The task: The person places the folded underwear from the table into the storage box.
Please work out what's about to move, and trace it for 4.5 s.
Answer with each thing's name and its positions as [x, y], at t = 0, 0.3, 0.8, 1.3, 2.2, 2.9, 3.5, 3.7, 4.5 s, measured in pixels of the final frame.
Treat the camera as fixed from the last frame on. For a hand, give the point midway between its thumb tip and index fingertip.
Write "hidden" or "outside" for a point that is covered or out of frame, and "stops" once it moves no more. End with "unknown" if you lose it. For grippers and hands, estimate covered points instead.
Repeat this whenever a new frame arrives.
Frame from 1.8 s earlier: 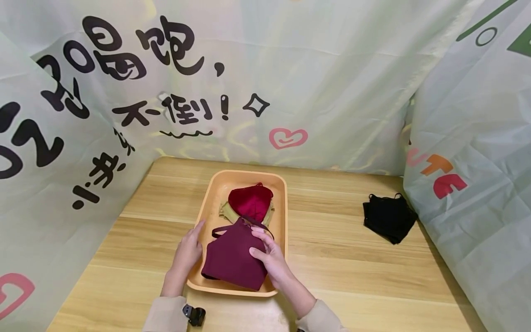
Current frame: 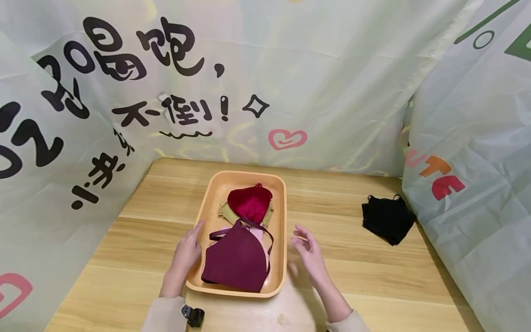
right hand: [298, 235] [317, 233] [339, 236] [355, 232] [377, 230] [396, 229] [410, 230] [411, 229] [416, 221]

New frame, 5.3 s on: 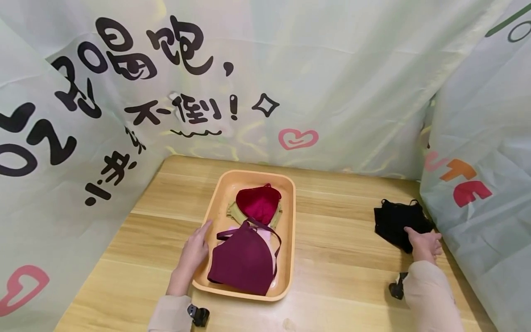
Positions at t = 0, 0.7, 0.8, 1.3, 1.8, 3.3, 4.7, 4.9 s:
folded black bra: [403, 224] [398, 231] [398, 231] [394, 233] [386, 230] [335, 209] [289, 203] [281, 203]
right hand: [431, 233] [424, 231] [423, 231] [419, 230] [412, 227] [361, 204] [312, 198] [303, 197]

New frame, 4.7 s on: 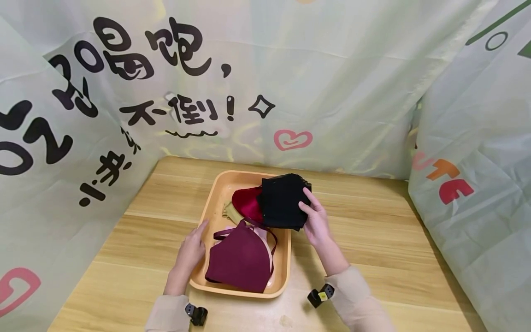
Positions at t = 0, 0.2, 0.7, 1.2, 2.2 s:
folded black bra: [285, 202] [277, 202] [262, 203] [256, 201] [254, 203]
right hand: [307, 196] [299, 196] [282, 197] [274, 198] [274, 201]

